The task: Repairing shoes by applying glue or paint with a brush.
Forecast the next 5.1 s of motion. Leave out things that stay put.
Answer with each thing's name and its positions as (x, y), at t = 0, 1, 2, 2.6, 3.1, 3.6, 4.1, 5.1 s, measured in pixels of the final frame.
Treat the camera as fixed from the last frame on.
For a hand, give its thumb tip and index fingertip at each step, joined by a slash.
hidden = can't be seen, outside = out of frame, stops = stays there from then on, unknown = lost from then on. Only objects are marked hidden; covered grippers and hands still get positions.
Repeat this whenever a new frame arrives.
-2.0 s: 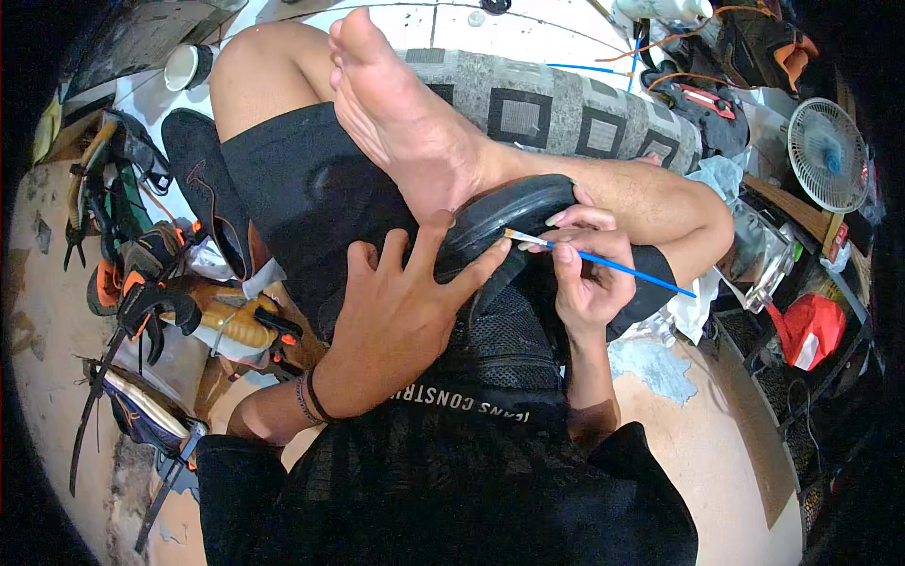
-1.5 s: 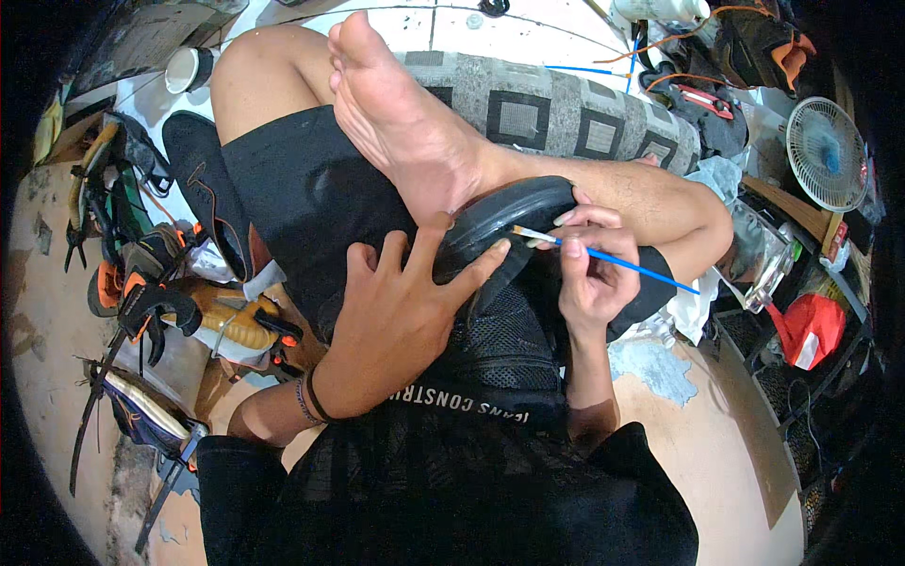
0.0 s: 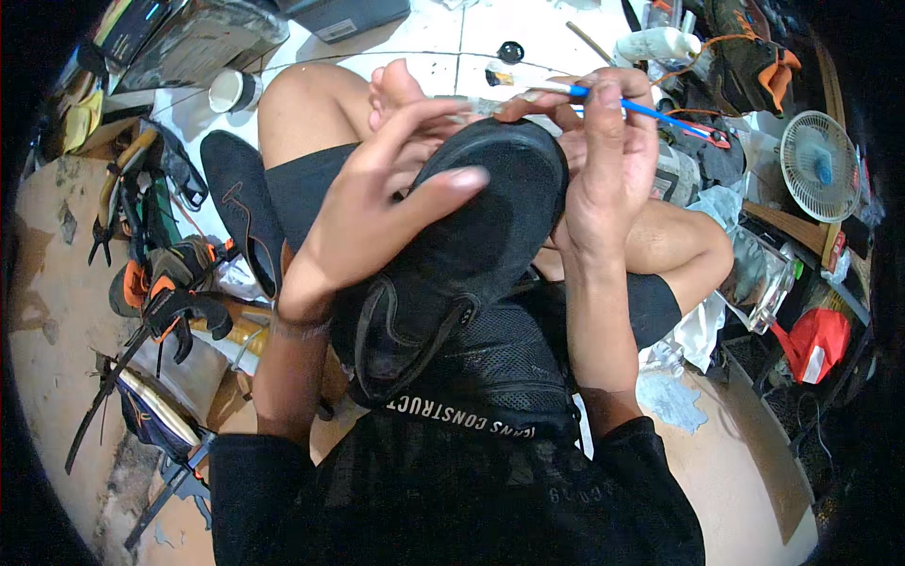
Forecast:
black slip-on shoe: (460, 248) (452, 236) (399, 206) (349, 224) (352, 223) (341, 241) (329, 268) (447, 211)
blue-handled paintbrush: (629, 105) (600, 182) (683, 173) (601, 165) (611, 155) (626, 172) (629, 203) (593, 185)
left hand: (469, 192)/(459, 121) (508, 139)/(508, 112) (376, 93)/(401, 66) (344, 133)/(297, 89) (353, 150)/(308, 79) (332, 173)/(268, 92) (274, 203)/(215, 135) (346, 165)/(301, 154)
right hand: (602, 88)/(587, 81) (563, 161)/(586, 145) (668, 161)/(672, 143) (580, 154)/(575, 139) (597, 145)/(591, 132) (614, 164)/(609, 145) (621, 195)/(605, 172) (550, 175)/(560, 148)

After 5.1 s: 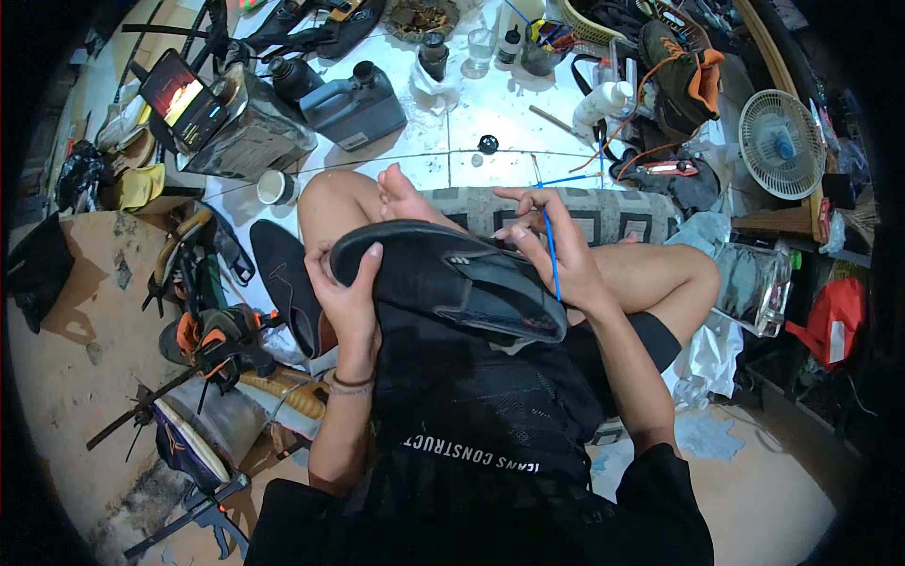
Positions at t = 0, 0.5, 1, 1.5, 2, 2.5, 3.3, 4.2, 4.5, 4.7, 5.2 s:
black slip-on shoe: (450, 280) (450, 287) (452, 290) (452, 290) (460, 283) (454, 299) (487, 326) stops
blue-handled paintbrush: (549, 233) (536, 142) (532, 144) (522, 148) (565, 150) (539, 297) (564, 380) (565, 381) (558, 387) stops
left hand: (368, 245)/(334, 238) (277, 236)/(306, 232) (243, 251)/(292, 257) (253, 240)/(296, 250) (409, 246)/(391, 217) (408, 283)/(390, 254) (450, 353)/(422, 338) (447, 353)/(417, 338) (442, 353)/(417, 334) (441, 355)/(424, 322) (440, 368)/(444, 318)
right hand: (512, 233)/(519, 211) (518, 133)/(517, 132) (515, 145)/(516, 142) (510, 148)/(508, 143) (544, 148)/(530, 138) (504, 287)/(509, 270) (525, 367)/(529, 359) (520, 371)/(526, 359) (513, 377)/(520, 365) (511, 370)/(516, 360) (509, 376)/(519, 368)

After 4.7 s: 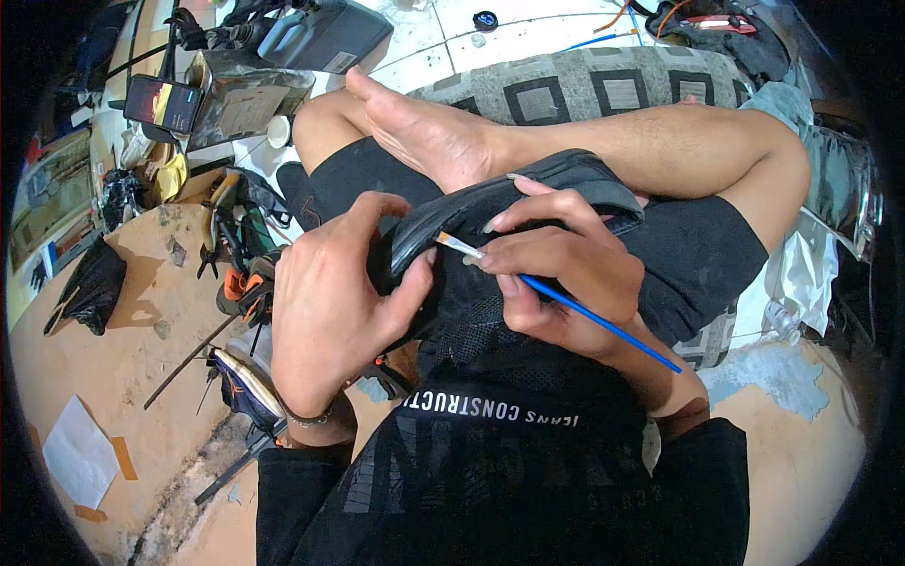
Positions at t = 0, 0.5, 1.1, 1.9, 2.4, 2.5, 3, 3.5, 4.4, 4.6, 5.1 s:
black slip-on shoe: (484, 215) (483, 214) (474, 216) (473, 223) (471, 222) (470, 222) (471, 222) (484, 237) (479, 234) (479, 237) (456, 213)
blue-handled paintbrush: (563, 299) (567, 295) (552, 315) (564, 282) (568, 278) (566, 283) (565, 268) (604, 214) (610, 211) (586, 200) (616, 177)
left hand: (415, 260)/(391, 223) (404, 277)/(399, 213) (407, 278)/(401, 217) (405, 273)/(404, 211) (404, 274)/(403, 211) (403, 274)/(405, 210) (402, 271)/(404, 206) (408, 281)/(401, 220) (391, 275)/(393, 219) (399, 271)/(403, 220) (203, 240)/(292, 142)
right hand: (504, 274)/(495, 260) (497, 282)/(497, 271) (490, 291)/(489, 274) (482, 283)/(490, 265) (478, 273)/(486, 264) (478, 274)/(485, 265) (479, 264)/(490, 255) (545, 195)/(552, 204) (572, 239)/(567, 194) (558, 238)/(544, 190) (589, 191)/(571, 156)

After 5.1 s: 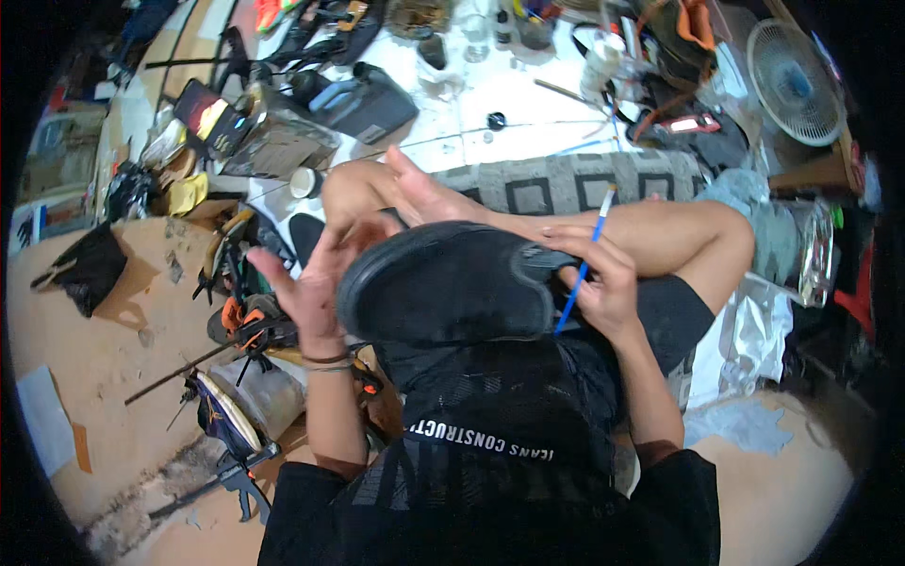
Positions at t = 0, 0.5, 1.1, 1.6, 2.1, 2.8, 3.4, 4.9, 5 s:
black slip-on shoe: (455, 283) (600, 191) (426, 215) (414, 219) (417, 192) (803, 69) hidden hidden hidden
blue-handled paintbrush: (587, 260) (638, 306) (528, 266) (551, 135) (524, 126) stops
left hand: (259, 257)/(360, 200) (286, 221)/(324, 202) (355, 271)/(435, 209) (344, 264)/(412, 216) (386, 218)/(432, 192) (520, 106)/(540, 75) (365, 205)/(365, 203) (372, 215)/(369, 211) (369, 219)/(367, 215)
right hand: (566, 271)/(554, 244) (637, 255)/(645, 225) (496, 248)/(493, 234) (558, 137)/(555, 120) (479, 275)/(478, 209) (819, 213)/(831, 207) unknown

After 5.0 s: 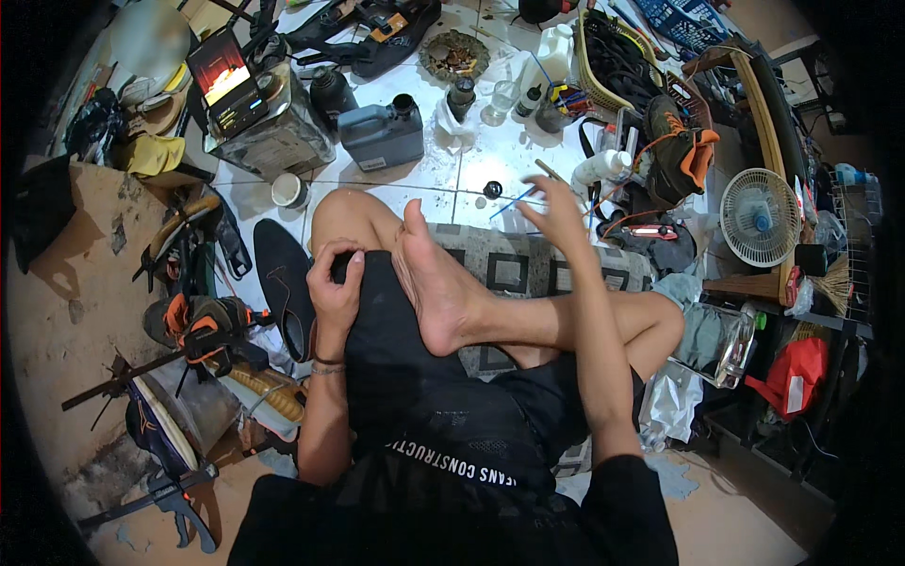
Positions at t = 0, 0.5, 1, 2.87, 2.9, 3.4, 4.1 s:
small black cap: (492, 190) (491, 158) (414, 93) (396, 121) stops
left hand: (358, 255)/(357, 250) (341, 209)/(344, 203) (342, 114)/(357, 112) (340, 113)/(357, 131) (339, 113)/(356, 131) (324, 115)/(345, 122) (311, 117)/(309, 117)
right hand: (524, 217)/(534, 190) (491, 175)/(496, 150) (431, 106)/(417, 80) (415, 132)/(392, 106) stops

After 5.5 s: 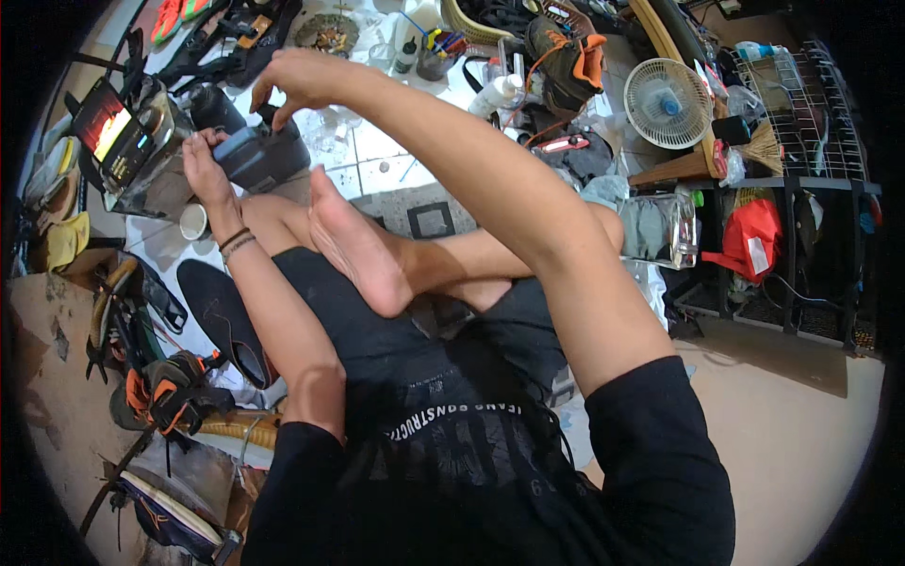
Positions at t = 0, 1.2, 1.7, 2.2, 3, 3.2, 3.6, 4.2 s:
small black cap: (267, 113) (282, 108) (277, 99) (279, 92) (289, 114) (287, 114) (303, 102) (282, 114)
left hand: (194, 134)/(205, 135) (231, 119)/(245, 126) (235, 118)/(245, 139) (238, 121)/(247, 141) (254, 123)/(263, 134) (254, 124)/(264, 135) (246, 130)/(253, 137) (238, 125)/(254, 137)
right hand: (274, 128)/(255, 110) (293, 115)/(265, 102) (286, 114)/(265, 94) (287, 107)/(270, 82) (298, 131)/(281, 108) (293, 131)/(278, 109) (301, 119)/(289, 104) (292, 129)/(272, 111)

